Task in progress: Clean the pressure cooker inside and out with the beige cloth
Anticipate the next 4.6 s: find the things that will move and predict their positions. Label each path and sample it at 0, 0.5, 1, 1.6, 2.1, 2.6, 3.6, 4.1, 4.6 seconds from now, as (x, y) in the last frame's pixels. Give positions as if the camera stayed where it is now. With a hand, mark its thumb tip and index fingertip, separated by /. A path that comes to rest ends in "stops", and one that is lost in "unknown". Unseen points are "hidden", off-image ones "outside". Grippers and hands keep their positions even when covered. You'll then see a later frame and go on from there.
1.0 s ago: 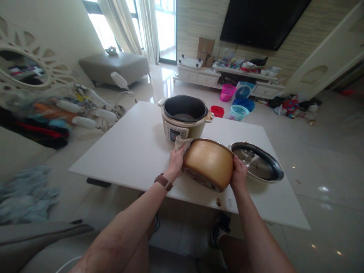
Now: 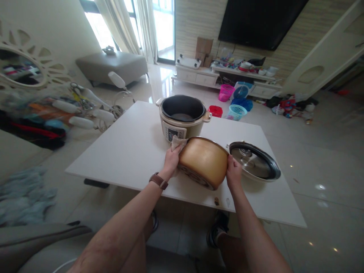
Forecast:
golden inner pot: (204, 163) (211, 168) (205, 166) (211, 168) (207, 165) (209, 164) (208, 165) (210, 164) (207, 162)
beige patterned cloth: (178, 144) (192, 146) (178, 147) (194, 149) (179, 148) (188, 145) (182, 148) (194, 145) (179, 148)
left hand: (183, 145)/(183, 144) (193, 151)/(195, 147) (182, 147)/(184, 148) (199, 161)/(200, 153) (183, 148)/(185, 148) (191, 151)/(192, 146) (185, 149)/(187, 150) (195, 155)/(195, 148) (176, 147)/(180, 146)
right hand: (231, 156)/(227, 166) (233, 153)/(233, 164) (231, 155)/(230, 167) (229, 155)/(232, 166) (233, 156)/(231, 167) (231, 155)/(228, 159) (232, 155)/(234, 166) (231, 155)/(232, 166) (236, 154)/(235, 166)

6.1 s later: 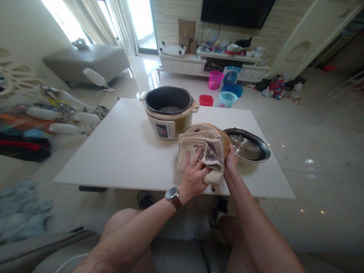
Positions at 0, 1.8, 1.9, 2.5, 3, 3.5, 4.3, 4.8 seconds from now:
golden inner pot: (208, 146) (202, 148) (201, 148) (196, 152) (192, 150) (188, 147) (168, 145) (172, 151)
beige patterned cloth: (201, 154) hidden (174, 135) (163, 138) (153, 134) (157, 130) (238, 144) (207, 142)
right hand: (230, 142)/(225, 147) (227, 141)/(219, 148) (227, 141)/(219, 148) (221, 138)/(223, 153) (214, 136)/(214, 146) (217, 145)/(218, 148) (240, 149)/(238, 143) (202, 153)/(201, 148)

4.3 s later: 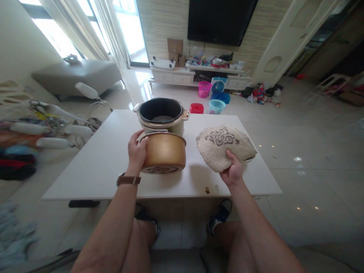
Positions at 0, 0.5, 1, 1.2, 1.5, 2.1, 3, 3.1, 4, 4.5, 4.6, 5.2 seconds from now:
golden inner pot: (163, 152) (166, 157) (174, 157) (173, 158) (178, 159) (177, 158) (188, 154) (185, 155) (181, 159) stops
beige patterned cloth: (224, 146) (198, 147) (192, 145) (184, 149) (201, 143) (191, 144) (210, 141) (206, 141) (195, 141) (225, 141) (218, 139) (206, 146)
left hand: (146, 137)/(146, 133) (152, 138)/(145, 150) (164, 140)/(155, 152) (166, 142)/(156, 153) (165, 143)/(155, 154) (167, 142)/(157, 154) (169, 143)/(164, 153) (166, 143)/(163, 150) (168, 143)/(157, 157) stops
right hand: (226, 150)/(224, 146) (193, 157)/(193, 152) (190, 160)/(188, 147) (187, 168)/(180, 151) (197, 151)/(196, 145) (193, 160)/(190, 146) (207, 146)/(206, 144) (204, 146)/(203, 144) (198, 152)/(196, 144) (227, 139)/(225, 134) (214, 143)/(214, 135) (204, 146)/(202, 144)

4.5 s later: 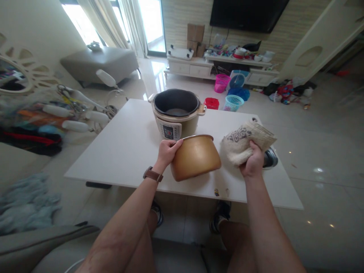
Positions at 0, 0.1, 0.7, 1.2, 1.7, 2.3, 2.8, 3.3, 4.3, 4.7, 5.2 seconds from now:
beige patterned cloth: (246, 143) (238, 140) (222, 147) (210, 145) (227, 143) (220, 142) (214, 141) (228, 144) (206, 146) (215, 141) (226, 143)
left hand: (183, 140)/(170, 151) (182, 140)/(171, 151) (181, 140)/(169, 152) (183, 140)/(172, 152) (181, 142)/(174, 153) (188, 141)/(179, 147) (183, 140)/(172, 149) (182, 144)/(175, 152) stops
right hand: (249, 141)/(246, 136) (233, 144)/(234, 136) (219, 146)/(216, 143) (209, 160)/(206, 146) (225, 145)/(221, 144) (217, 145)/(215, 139) (211, 149)/(211, 138) (225, 145)/(222, 143) (207, 163)/(199, 146) (213, 153)/(212, 139) (222, 146)/(220, 141)

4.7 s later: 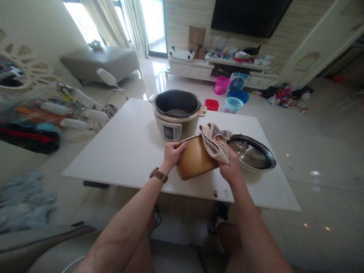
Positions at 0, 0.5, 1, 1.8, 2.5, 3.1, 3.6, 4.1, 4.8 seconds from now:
beige patterned cloth: (215, 143) (226, 145) (226, 144) (227, 144) (209, 145) (226, 143) (221, 143) (220, 143) (228, 145)
left hand: (187, 143)/(176, 153) (186, 143)/(176, 153) (186, 143)/(176, 153) (182, 143)/(176, 152) (184, 138)/(176, 149) (180, 141)/(175, 153) (183, 137)/(175, 148) (186, 139)/(177, 151) (182, 137)/(180, 145)
right hand: (213, 154)/(213, 140) (222, 147)/(220, 143) (222, 147)/(220, 143) (223, 147)/(221, 143) (207, 160)/(203, 144) (223, 146)/(222, 142) (218, 150)/(217, 142) (217, 154)/(215, 143) (225, 147)/(223, 143)

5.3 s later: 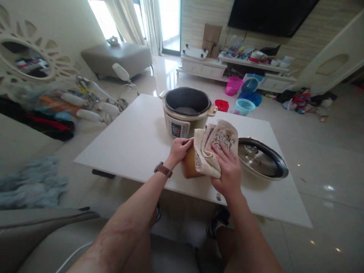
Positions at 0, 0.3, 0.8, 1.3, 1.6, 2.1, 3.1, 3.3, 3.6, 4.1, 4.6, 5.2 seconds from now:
beige patterned cloth: (214, 146) (236, 147) (237, 149) (222, 146) (214, 148) (230, 150) (212, 144) (226, 146) (229, 149) (228, 150) (233, 150) (221, 143)
left hand: (195, 139)/(185, 150) (193, 139)/(181, 149) (188, 139)/(180, 148) (187, 138)/(176, 150) (179, 139)/(172, 151) (175, 141)/(173, 152) (179, 132)/(172, 146) (175, 132)/(170, 146) (172, 133)/(171, 147) (179, 135)/(171, 148) (176, 136)/(174, 149) (181, 136)/(175, 149)
right hand: (210, 169)/(205, 149) (232, 151)/(230, 146) (235, 150)/(231, 148) (215, 163)/(214, 146) (213, 168)/(210, 150) (229, 152)/(225, 148) (210, 161)/(209, 146) (223, 151)/(221, 145) (227, 150)/(223, 149) (225, 150)/(221, 149) (231, 150)/(226, 148) (216, 157)/(216, 143)

